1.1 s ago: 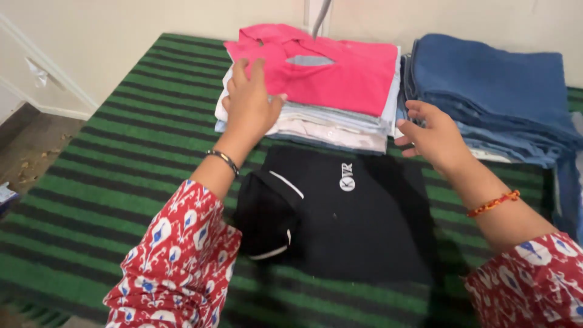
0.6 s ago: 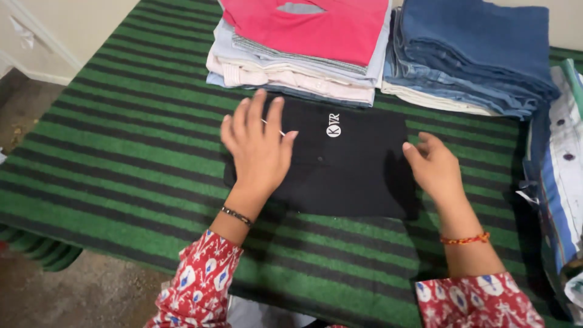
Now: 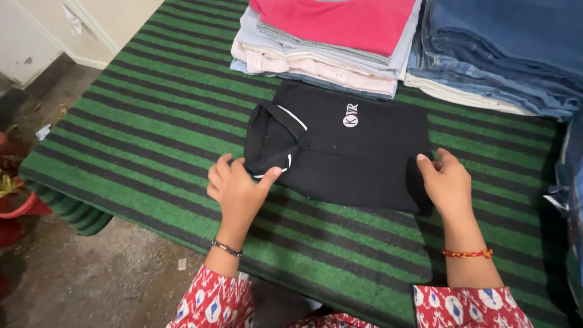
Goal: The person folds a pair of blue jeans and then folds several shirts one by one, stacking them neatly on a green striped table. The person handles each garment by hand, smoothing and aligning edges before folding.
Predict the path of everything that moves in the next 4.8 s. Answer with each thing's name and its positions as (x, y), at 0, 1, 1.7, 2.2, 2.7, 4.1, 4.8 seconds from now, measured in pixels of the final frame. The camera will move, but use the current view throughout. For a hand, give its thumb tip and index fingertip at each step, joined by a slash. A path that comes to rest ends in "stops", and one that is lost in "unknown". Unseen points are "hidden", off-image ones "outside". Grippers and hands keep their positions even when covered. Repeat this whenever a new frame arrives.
black polo shirt: (344, 150) (349, 151) (346, 150) (346, 150) (353, 143) outside outside
left hand: (278, 170)/(240, 160) (270, 152)/(242, 149) (265, 149)/(264, 155) (262, 126)/(265, 141) (291, 134)/(294, 127) outside (346, 29)/outside
right hand: (421, 157)/(441, 149) (426, 173)/(419, 162) (425, 173)/(418, 159) (422, 156)/(418, 153) (418, 162)/(411, 146) (413, 8)/outside (397, 76)/(414, 48)

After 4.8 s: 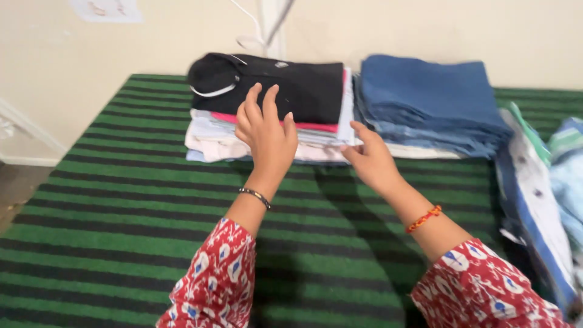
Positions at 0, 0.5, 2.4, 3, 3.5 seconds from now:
green, blue and white striped shirt: (535, 196) (535, 196) (312, 185) (333, 202) (252, 169)
light blue patterned shirt: (570, 187) (570, 187) hidden (515, 197) (515, 197)
left hand: (290, 118)/(275, 87) (375, 212)/(366, 183) (336, 218)/(334, 214) (294, 216)/(284, 194) (65, 142)/(88, 110)
right hand: (341, 147)/(350, 122) (461, 206)/(482, 182) unknown

